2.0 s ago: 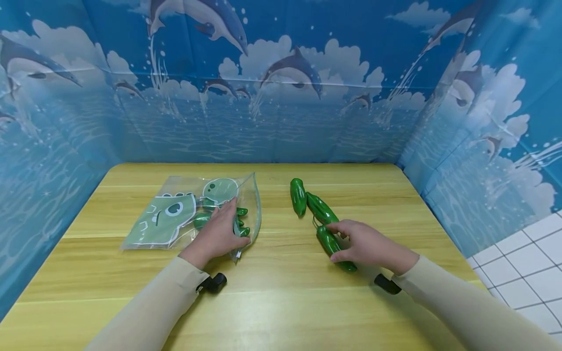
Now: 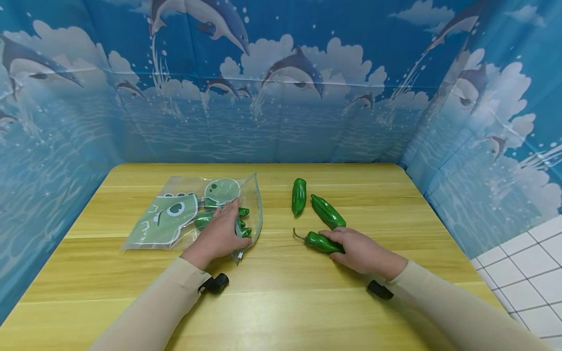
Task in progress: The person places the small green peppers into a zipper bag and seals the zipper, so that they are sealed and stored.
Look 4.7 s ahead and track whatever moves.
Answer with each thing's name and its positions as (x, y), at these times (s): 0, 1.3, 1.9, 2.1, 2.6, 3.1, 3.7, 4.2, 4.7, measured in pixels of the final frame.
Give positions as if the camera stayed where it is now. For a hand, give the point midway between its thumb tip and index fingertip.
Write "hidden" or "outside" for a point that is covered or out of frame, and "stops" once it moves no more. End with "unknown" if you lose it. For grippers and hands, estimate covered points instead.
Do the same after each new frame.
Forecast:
small green pepper: (326, 244) (319, 232) (314, 226) (312, 225) (308, 222) (300, 218) (282, 212) (271, 215) (262, 216)
right hand: (333, 244) (327, 231) (323, 226) (321, 225) (317, 221) (309, 218) (291, 213) (281, 216) (274, 217)

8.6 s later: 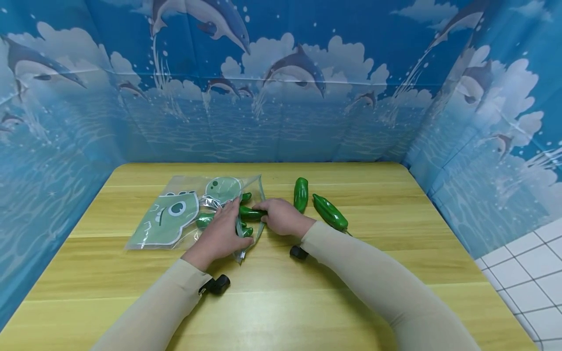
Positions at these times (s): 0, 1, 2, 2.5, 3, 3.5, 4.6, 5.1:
right hand: (265, 213) (264, 212) (262, 212) (262, 210) (261, 209) (259, 208) (260, 208) (271, 198)

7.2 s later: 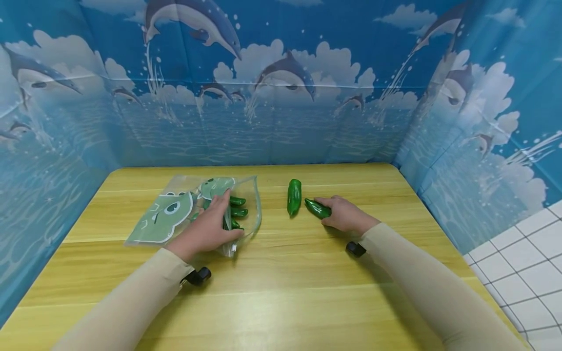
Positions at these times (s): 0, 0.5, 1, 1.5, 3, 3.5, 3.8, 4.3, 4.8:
small green pepper: (322, 210) (322, 209) (322, 209) (322, 210) (322, 208) (316, 188) (305, 187) (279, 194) (260, 205)
left hand: (245, 209) (236, 209) (233, 208) unknown
right hand: (327, 210) (329, 210) (329, 210) (329, 210) (329, 208) (323, 189) (312, 188) (291, 196) (276, 207)

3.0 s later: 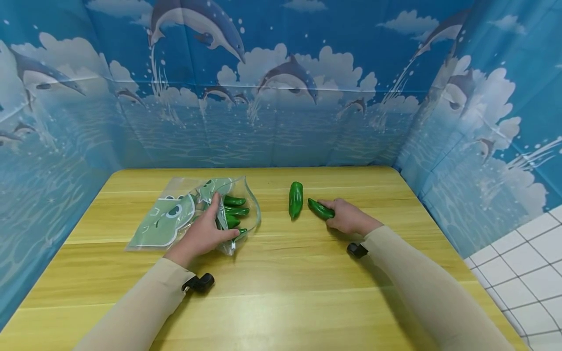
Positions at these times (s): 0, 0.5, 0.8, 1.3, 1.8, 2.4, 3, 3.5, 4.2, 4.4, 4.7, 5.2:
small green pepper: (324, 211) (318, 191) (307, 189) (281, 196) (262, 207) (258, 213) (253, 216) (252, 217) (248, 215) (247, 215) stops
right hand: (331, 210) (325, 192) (314, 191) (292, 198) (278, 210) (275, 214) (271, 215) (269, 216) (269, 211) (267, 211) (264, 213) (262, 213)

